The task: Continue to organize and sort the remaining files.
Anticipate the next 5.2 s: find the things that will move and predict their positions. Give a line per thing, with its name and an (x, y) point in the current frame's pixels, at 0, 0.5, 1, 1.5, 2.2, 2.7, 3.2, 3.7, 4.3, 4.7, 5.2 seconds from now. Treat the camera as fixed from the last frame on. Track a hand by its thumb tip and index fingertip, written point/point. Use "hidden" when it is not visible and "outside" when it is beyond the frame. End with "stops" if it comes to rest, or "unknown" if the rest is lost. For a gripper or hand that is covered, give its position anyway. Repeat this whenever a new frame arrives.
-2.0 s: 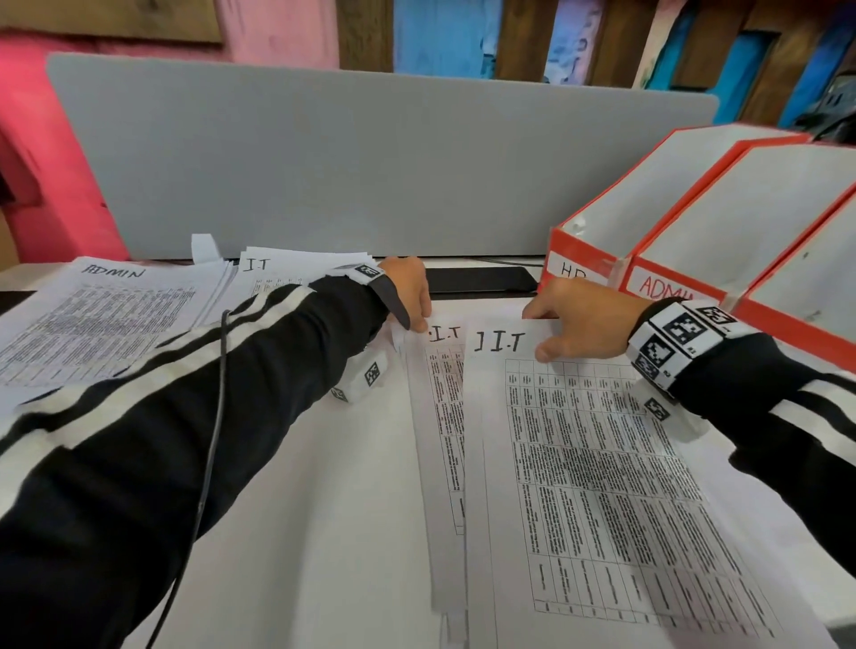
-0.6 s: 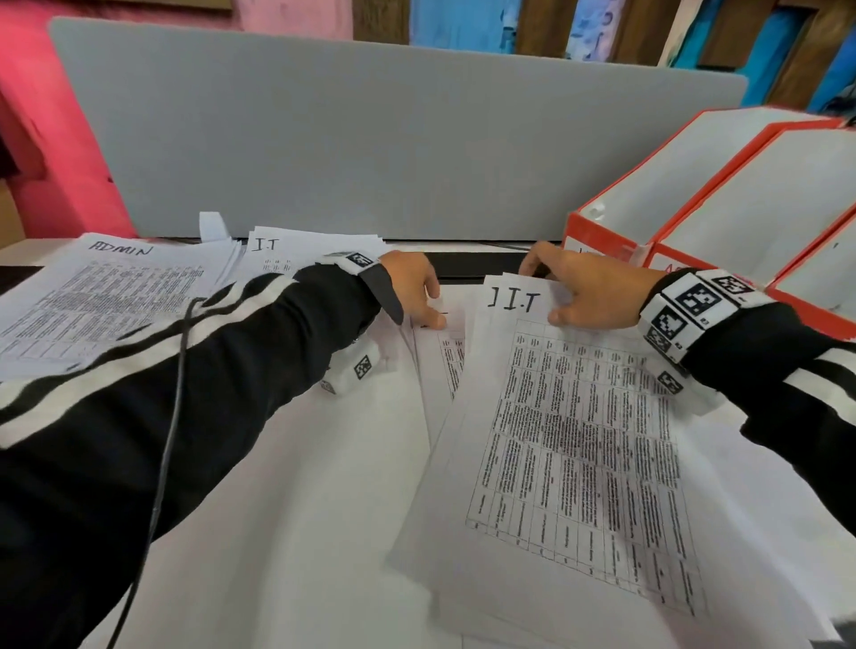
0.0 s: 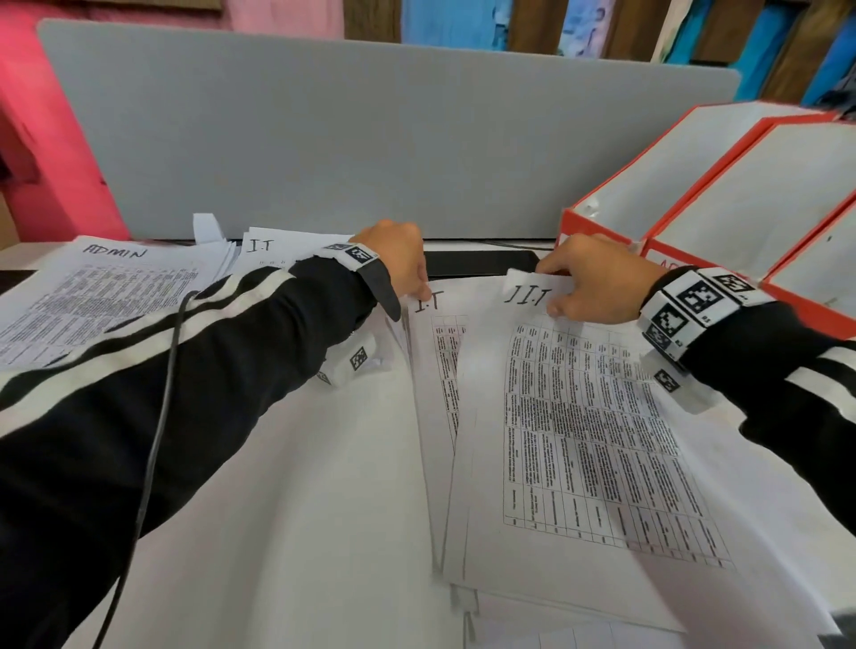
printed sheets marked IT: (588, 431) (586, 431) (589, 437) (591, 443) (574, 425) (616, 437) (616, 441) (654, 448) (623, 433) (556, 285) (620, 137)
left hand: (430, 295)/(421, 288) (470, 271)/(457, 290) (421, 311)/(414, 311) (422, 314)/(407, 303) (441, 278)/(456, 284) (445, 353)/(427, 322) (450, 308)/(439, 308) (490, 330)/(470, 335) (559, 279)/(540, 310) (478, 203)/(479, 204) (579, 91)/(561, 73)
right hand: (554, 305)/(540, 299) (543, 318)/(536, 287) (540, 322)/(525, 305) (536, 324)/(521, 309) (535, 303)/(511, 271) (577, 315)/(552, 287) (573, 315)/(555, 294) (597, 322)/(576, 271) (585, 308)/(591, 265) (648, 223)/(667, 212) (725, 88)/(748, 100)

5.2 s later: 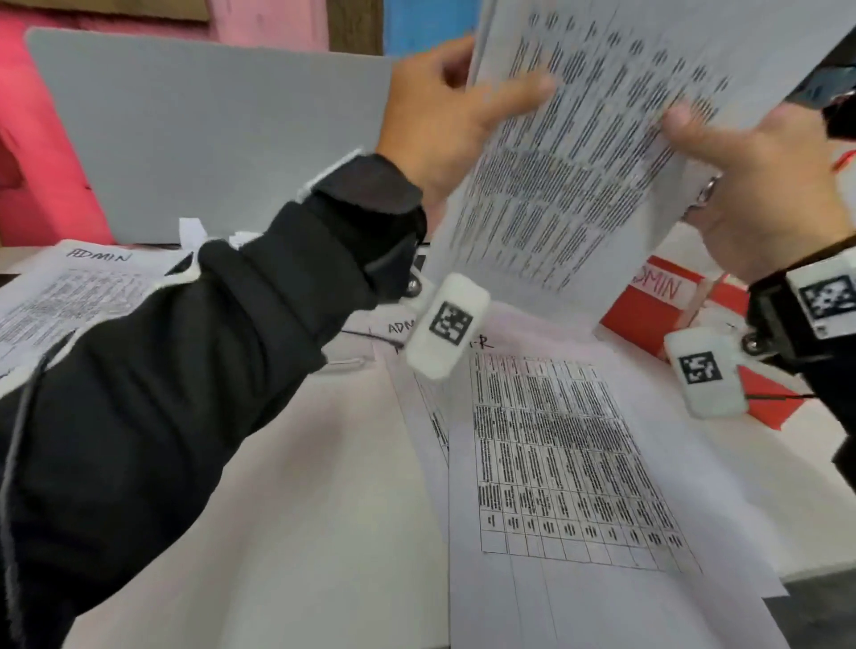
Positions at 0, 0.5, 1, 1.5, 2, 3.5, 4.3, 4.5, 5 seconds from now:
printed sheets marked IT: (575, 147) (566, 186) (546, 204) (279, 193) (279, 281) (273, 279) stops
printed sheets marked HR: (562, 462) (562, 462) (562, 462) (562, 462) (562, 462) (597, 459) (617, 452) (615, 457) (577, 443)
left hand: (538, 105)/(524, 89) (506, 185)/(491, 172) (494, 261)/(477, 255) (242, 204)/(195, 204) (242, 292)/(211, 286) (462, 343)/(449, 314) (437, 356)/(415, 330) (428, 338)/(410, 319) (473, 295)/(466, 317)
right hand: (667, 105)/(689, 115) (638, 176)/(648, 127) (587, 259)/(585, 255) (560, 392)/(556, 362) (563, 411)/(556, 379) (577, 347)/(564, 333) (569, 339)/(547, 300) (561, 340)/(544, 315) (526, 327)/(516, 302)

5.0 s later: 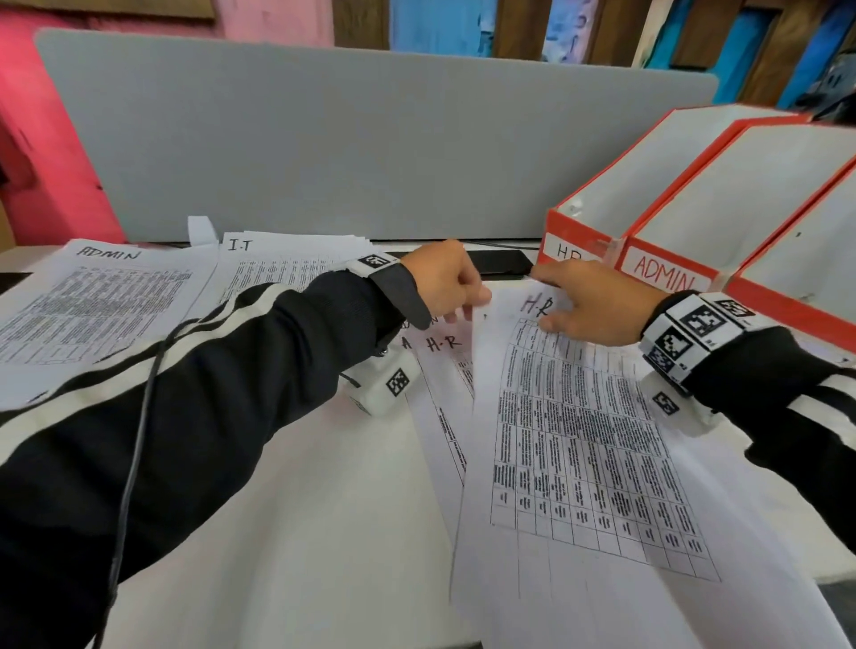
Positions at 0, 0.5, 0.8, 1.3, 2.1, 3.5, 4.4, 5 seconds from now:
printed sheets marked HR: (588, 444) (604, 462) (606, 463) (607, 467) (590, 458) (579, 466) (575, 450) (571, 452)
left hand: (482, 292)/(474, 313) (439, 347)/(416, 322) (422, 334)/(406, 313) (430, 308)/(413, 310) (463, 311)/(446, 302) (497, 298)/(493, 308) (435, 311)/(425, 309) (453, 303)/(449, 280)
right hand: (536, 323)/(526, 298) (562, 334)/(538, 298) (561, 336)/(538, 303) (559, 336)/(540, 304) (546, 323)/(538, 293) (553, 325)/(531, 302) (565, 317)/(544, 276) (557, 317)/(541, 289)

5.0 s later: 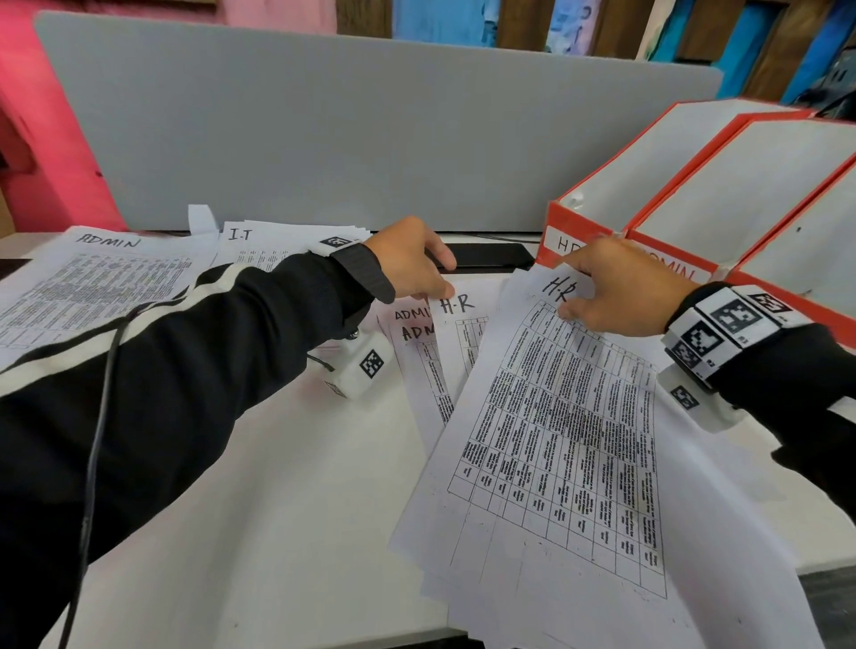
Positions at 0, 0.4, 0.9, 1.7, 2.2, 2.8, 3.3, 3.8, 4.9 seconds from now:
printed sheets marked HR: (568, 442) (552, 412) (534, 186) (533, 134) (529, 148) (497, 176) (294, 139) outside outside
left hand: (453, 294)/(449, 271) (521, 246)/(509, 235) (476, 174)/(468, 175) (471, 133)/(456, 122) (476, 179)/(436, 188) (480, 224)/(488, 216) (261, 218)/(241, 210) outside outside
right hand: (557, 308)/(542, 281) (554, 279)/(541, 259) (614, 181)/(636, 156) (621, 131)/(640, 90) (590, 197)/(592, 160) (514, 239)/(519, 185) (303, 232)/(305, 225) (426, 347)/(442, 332) (436, 346)/(439, 331)

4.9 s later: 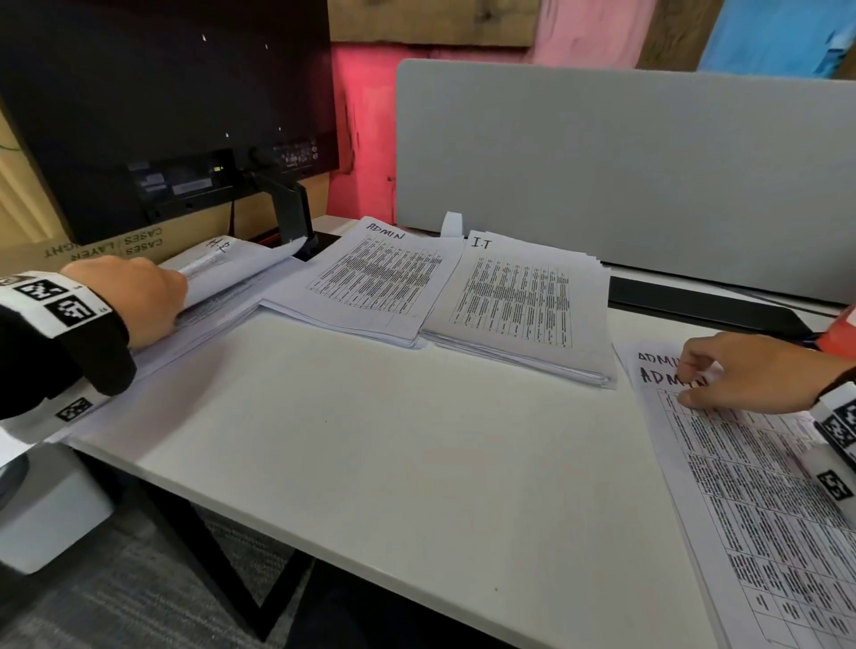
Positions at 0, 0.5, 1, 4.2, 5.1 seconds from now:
printed sheets marked ADMIN: (776, 508) (776, 508) (776, 508) hidden (738, 359)
left hand: (160, 314)/(158, 302) (226, 348)/(180, 328) (435, 343)/(406, 322) unknown
right hand: (676, 399)/(681, 384) (680, 403)/(683, 387) (748, 432)/(720, 374) unknown

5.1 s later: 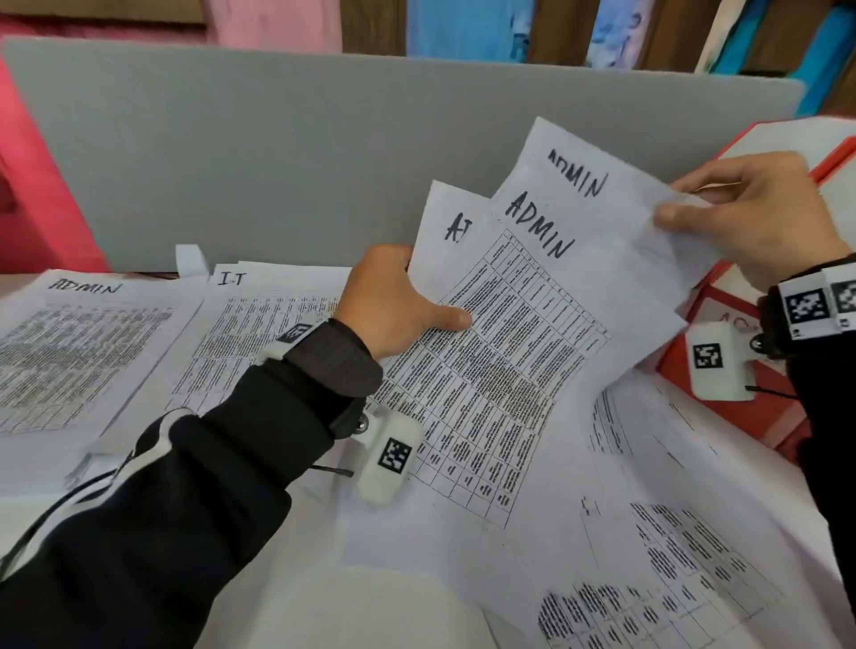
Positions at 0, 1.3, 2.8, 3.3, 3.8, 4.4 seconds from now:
printed sheets marked ADMIN: (502, 368) (467, 208) (41, 301) (23, 351) (42, 359) (42, 359)
left hand: (476, 324)/(450, 278) (403, 169)/(388, 156) outside outside outside (464, 437)/(429, 391)
right hand: (649, 215)/(659, 200) (614, 160)/(578, 158) (546, 269)/(553, 252) (527, 382)/(509, 361) (539, 442)/(474, 369) (539, 372)/(515, 334)

